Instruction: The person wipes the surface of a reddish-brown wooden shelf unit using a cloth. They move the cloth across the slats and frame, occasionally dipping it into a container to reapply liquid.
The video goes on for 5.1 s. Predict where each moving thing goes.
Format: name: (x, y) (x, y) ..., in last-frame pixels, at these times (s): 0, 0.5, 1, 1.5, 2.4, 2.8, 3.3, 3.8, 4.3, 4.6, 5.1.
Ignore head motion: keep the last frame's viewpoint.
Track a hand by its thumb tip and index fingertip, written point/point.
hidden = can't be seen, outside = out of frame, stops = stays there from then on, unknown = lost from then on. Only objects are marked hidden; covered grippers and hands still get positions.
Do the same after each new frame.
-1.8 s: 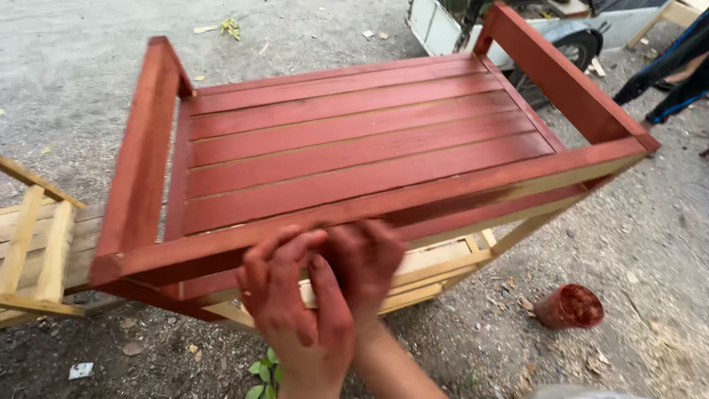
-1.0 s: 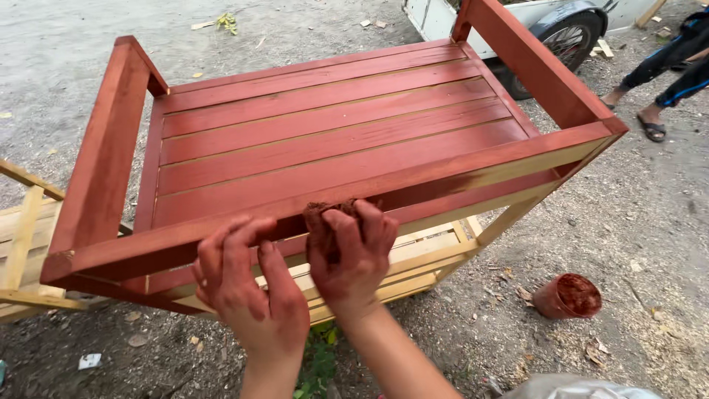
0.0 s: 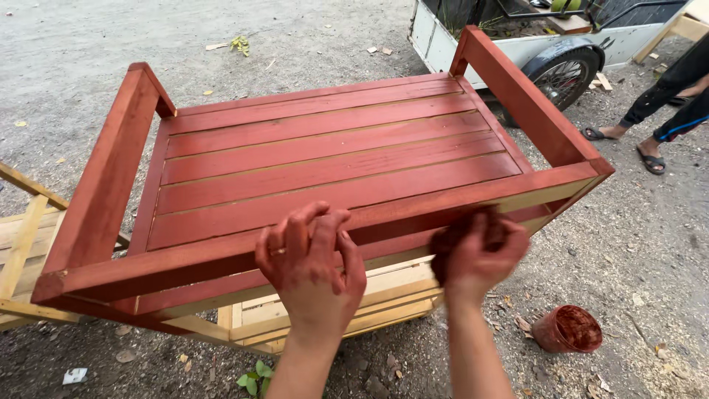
red-stained cloth: (459, 242) (493, 224) (485, 232) (527, 217) (546, 225) (549, 228) (548, 239) (549, 228) (530, 239) (527, 229) (482, 227)
left hand: (341, 236)/(341, 215) (393, 230)/(403, 210) (459, 222)/(467, 202) (520, 206)/(530, 191) (557, 202)/(570, 182) (558, 205)/(571, 183) (595, 213)/(614, 192) (544, 221)/(564, 195) (506, 218)/(519, 196) (495, 222)/(507, 199) (459, 221)/(466, 194)
right hand: (481, 212)/(496, 223) (501, 199)/(512, 208) (495, 213)/(502, 212) (524, 206)/(534, 204) (561, 196)/(571, 205) (558, 196)/(569, 205) (534, 213)/(551, 206) (572, 193)/(583, 189) (555, 207)/(557, 209) (550, 196)/(561, 199) (483, 199)/(493, 209)

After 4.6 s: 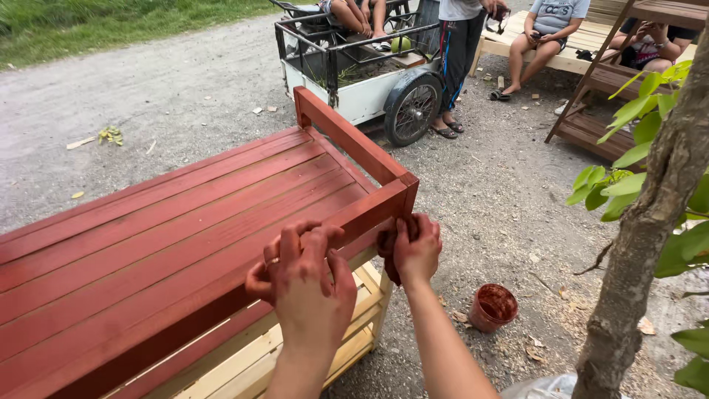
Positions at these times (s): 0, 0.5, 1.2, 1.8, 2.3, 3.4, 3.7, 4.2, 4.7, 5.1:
red-stained cloth: (395, 244) (342, 260) (360, 254) (385, 226) (286, 290) (379, 236) (239, 316) outside outside outside
left hand: (334, 258)/(336, 235) (301, 268)/(300, 243) (273, 274)/(276, 251) (212, 313)/(211, 290) (101, 394)/(89, 367) (146, 377)/(130, 348) outside outside outside outside
right hand: (401, 211)/(411, 210) (334, 236)/(347, 241) (364, 229)/(375, 233) (390, 200)/(400, 201) (290, 259)/(297, 271) (388, 211)/(397, 212) (239, 305)/(259, 286) outside outside outside

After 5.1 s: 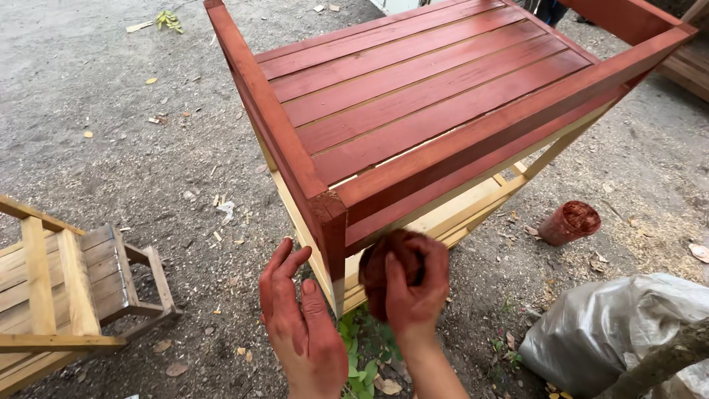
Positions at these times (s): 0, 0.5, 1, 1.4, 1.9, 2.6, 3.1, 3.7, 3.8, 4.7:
red-stained cloth: (388, 269) (361, 273) (352, 239) (376, 228) (363, 244) (360, 252) (395, 246) (421, 228) (394, 238) (413, 218)
left hand: (305, 280)/(306, 253) (308, 282)/(293, 250) (295, 283)/(280, 250) (286, 274)/(280, 245) (301, 263)/(298, 232) (320, 261)/(318, 229) (303, 270)/(305, 242) (311, 275)/(305, 249) (307, 277)/(300, 249) (303, 290)/(301, 264)
right hand: (389, 259)/(403, 246) (360, 266)/(367, 250) (350, 225)/(361, 207) (365, 222)/(376, 206) (359, 236)/(364, 219) (359, 244)/(362, 224) (406, 224)/(412, 217) (430, 205)/(435, 203) (409, 214)/(411, 212) (432, 192)/(433, 197)

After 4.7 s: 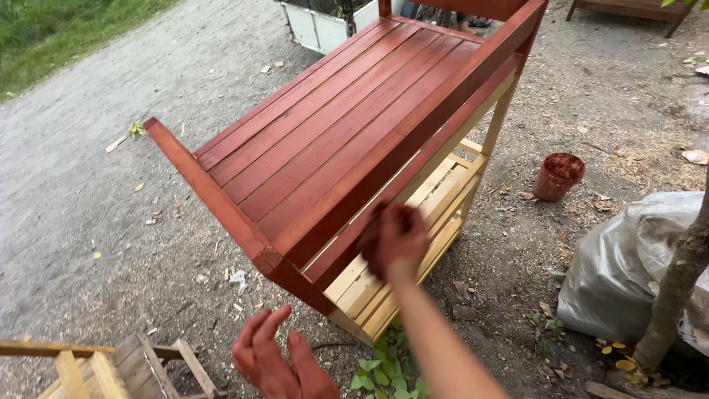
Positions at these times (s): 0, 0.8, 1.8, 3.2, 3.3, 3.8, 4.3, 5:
red-stained cloth: (382, 235) (404, 214) (433, 183) (404, 213) (406, 213) (427, 207) (339, 290) (483, 130)
left hand: (294, 337)/(286, 315) (323, 319)/(313, 294) (380, 275)/(362, 256) (396, 208)/(387, 196) (400, 207)/(392, 195) (369, 250)/(365, 236) (339, 293)/(339, 275) (422, 228)/(418, 218)
right hand: (388, 207)/(393, 210) (396, 211)/(408, 190) (438, 163)/(442, 160) (398, 210)/(405, 200) (395, 213)/(403, 202) (424, 189)/(433, 185) (316, 306)/(321, 291) (492, 98)/(496, 105)

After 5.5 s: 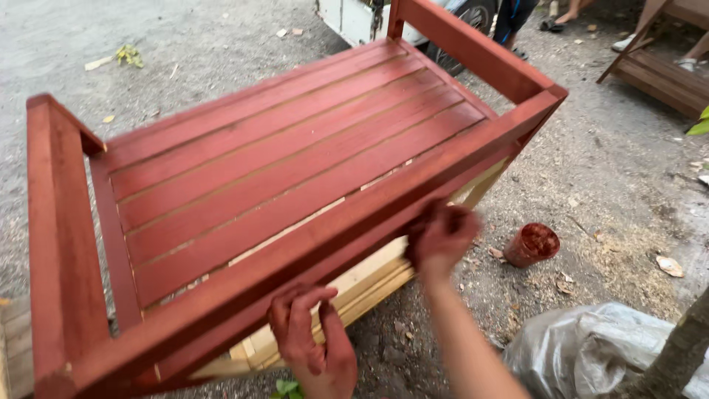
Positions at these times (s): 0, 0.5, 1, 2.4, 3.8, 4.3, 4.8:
red-stained cloth: (430, 231) (362, 280) (498, 187) (474, 201) (489, 188) (508, 181) (514, 176)
left hand: (326, 303)/(328, 292) (347, 293)/(350, 287) (406, 266)/(414, 254) (460, 238)/(470, 227) (494, 209)/(496, 195) (475, 220)/(478, 204) (471, 214)/(473, 197)
right hand: (447, 199)/(451, 208) (346, 265)/(387, 250) (504, 162)/(523, 156) (470, 182)/(479, 176) (481, 186)/(491, 177) (508, 165)/(518, 155) (516, 154)/(527, 145)

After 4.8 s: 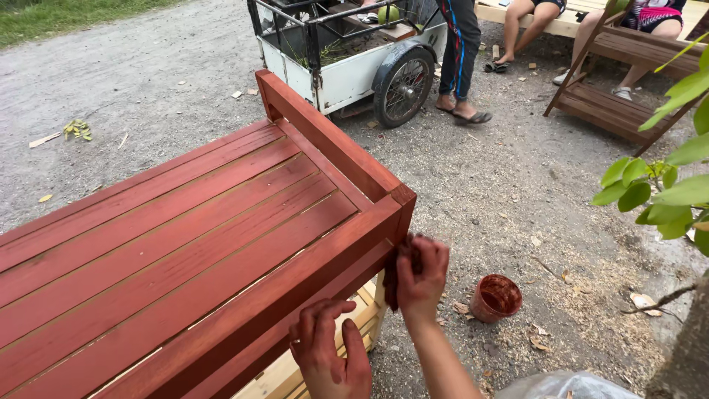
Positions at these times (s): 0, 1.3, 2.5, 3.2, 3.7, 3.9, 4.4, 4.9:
red-stained cloth: (402, 269) (257, 391) outside outside (353, 318) (399, 280) (386, 294) outside
left hand: (350, 326)/(349, 305) outside outside outside outside (287, 397)/(291, 382) outside outside
right hand: (402, 243)/(412, 231) (259, 369)/(272, 356) outside outside (347, 298)/(363, 288) (400, 253)/(412, 246) (391, 269)/(401, 261) outside

